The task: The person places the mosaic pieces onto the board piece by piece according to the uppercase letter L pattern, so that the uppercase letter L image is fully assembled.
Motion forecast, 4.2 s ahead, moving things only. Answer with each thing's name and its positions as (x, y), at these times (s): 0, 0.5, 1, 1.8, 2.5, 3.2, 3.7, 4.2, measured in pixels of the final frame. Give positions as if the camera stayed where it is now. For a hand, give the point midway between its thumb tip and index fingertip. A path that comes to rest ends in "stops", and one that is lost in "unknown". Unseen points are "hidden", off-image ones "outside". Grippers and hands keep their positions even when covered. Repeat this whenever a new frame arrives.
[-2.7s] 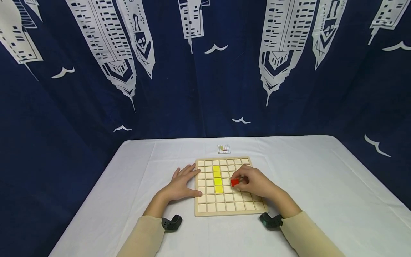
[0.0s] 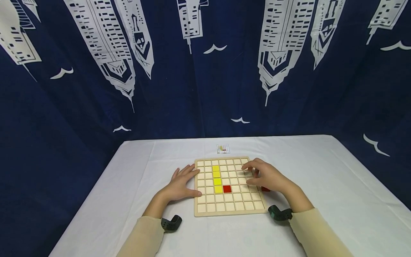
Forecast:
red square mosaic tile: (265, 188) (265, 188) (265, 188) (265, 185) (261, 182) (250, 180) (241, 185) hidden
right hand: (249, 177) (260, 178) (269, 187) (269, 187) (266, 184) (254, 181) (244, 186) unknown

